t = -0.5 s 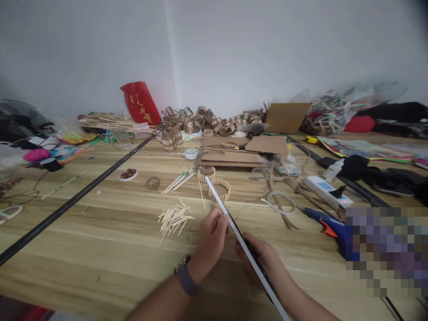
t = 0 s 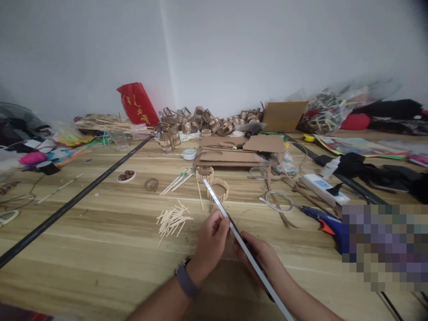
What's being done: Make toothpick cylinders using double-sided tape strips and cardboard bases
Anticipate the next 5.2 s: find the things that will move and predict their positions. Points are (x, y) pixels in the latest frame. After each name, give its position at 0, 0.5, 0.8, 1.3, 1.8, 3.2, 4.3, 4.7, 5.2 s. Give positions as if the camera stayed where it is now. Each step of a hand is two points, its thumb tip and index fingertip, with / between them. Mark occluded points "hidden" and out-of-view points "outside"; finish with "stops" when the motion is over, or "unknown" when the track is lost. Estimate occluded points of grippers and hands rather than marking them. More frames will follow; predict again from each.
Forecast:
taped cardboard strip: (246, 251) (247, 250) (247, 250) (246, 254) (246, 254) (247, 256) (249, 258) (249, 261) (250, 261)

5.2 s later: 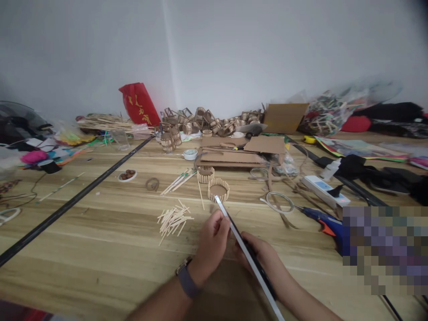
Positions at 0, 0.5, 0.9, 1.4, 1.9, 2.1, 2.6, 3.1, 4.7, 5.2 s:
black scissors: (249, 248) (249, 247) (248, 248) (248, 249) (249, 247) (250, 246) (251, 245) (248, 249) (258, 237) (260, 244)
taped cardboard strip: (251, 261) (252, 260) (251, 263) (250, 264) (252, 263) (253, 265) (257, 267) (254, 270) (217, 269) (170, 320)
left hand: (229, 218)/(227, 231) (228, 217)/(227, 232) (223, 213)/(222, 226) (225, 215)/(224, 228) (229, 219)/(228, 231) (231, 220)/(231, 232) (233, 223)/(233, 234) (225, 214)/(223, 225) (231, 218)/(226, 217) (234, 225)/(231, 231)
right hand: (237, 250)/(236, 254) (237, 247)/(235, 251) (238, 253)/(235, 255) (236, 249)/(234, 252) (236, 248)/(236, 252) (237, 247)/(237, 250) (237, 246)/(234, 248) (237, 251)/(236, 255) (241, 229)/(247, 239) (245, 243)/(249, 245)

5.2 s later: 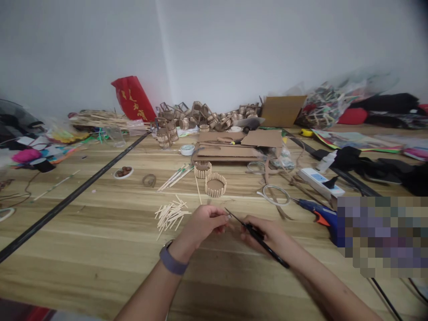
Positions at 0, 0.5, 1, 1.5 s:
black scissors: (256, 235) (257, 238) (257, 239) (266, 215)
taped cardboard strip: (169, 311) (168, 314) (169, 311) (174, 298)
right hand: (242, 235)/(246, 237) (241, 240)/(246, 243) (242, 240)/(249, 245) (259, 217)/(258, 210)

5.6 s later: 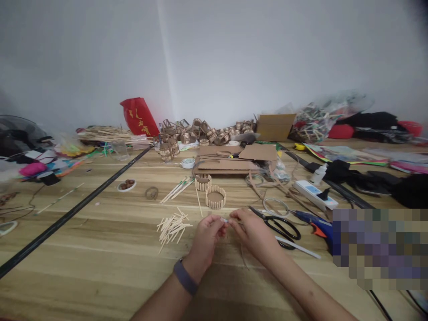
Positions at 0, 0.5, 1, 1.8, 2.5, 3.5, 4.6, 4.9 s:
taped cardboard strip: (280, 240) (260, 211) (224, 218) (222, 217) hidden hidden hidden (224, 218)
right hand: (230, 221)/(228, 221) (226, 213)/(229, 223) (225, 217)/(228, 227) (224, 215)/(225, 220) (228, 217)/(229, 223) stops

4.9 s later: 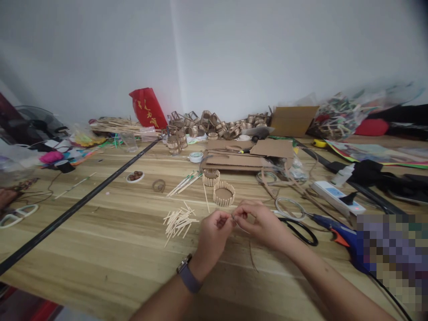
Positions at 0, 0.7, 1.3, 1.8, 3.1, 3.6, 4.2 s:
taped cardboard strip: (233, 217) (237, 209) (284, 211) (231, 213) (219, 206) (216, 212) (219, 215)
white tape backing strip: hidden (266, 207) (312, 204) (272, 217) (232, 205) (242, 218) hidden
left hand: (232, 219)/(233, 224) (219, 204)/(217, 207) (239, 218)/(236, 223) (236, 214)/(233, 202) (219, 200)/(220, 199) (229, 211)/(230, 207) (235, 216)/(236, 211)
right hand: (235, 217)/(234, 223) (281, 205)/(284, 211) (310, 207)/(309, 196) (271, 220)/(272, 211) (218, 251)/(209, 250) (233, 213)/(232, 216) (238, 215)/(233, 221)

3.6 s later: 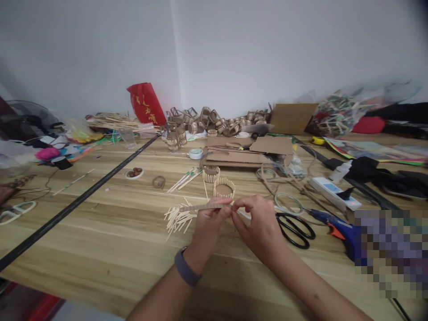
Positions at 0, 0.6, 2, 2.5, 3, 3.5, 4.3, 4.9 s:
taped cardboard strip: (217, 208) (221, 210) (223, 202) (219, 198) (218, 192) (221, 199) (234, 205) (251, 194)
white tape backing strip: (243, 213) hidden (234, 206) (239, 201) (265, 192) hidden hidden hidden
left hand: (231, 207)/(231, 202) (237, 211)/(238, 206) (224, 198)/(225, 197) (215, 192)/(214, 191) (203, 186)/(202, 186) (206, 187)/(205, 188) (232, 205)/(232, 203) (227, 202)/(228, 208)
right hand: (235, 208)/(234, 211) (239, 211)/(235, 216) (243, 207)/(244, 213) (250, 201)/(239, 199) (281, 194)/(280, 199) unknown

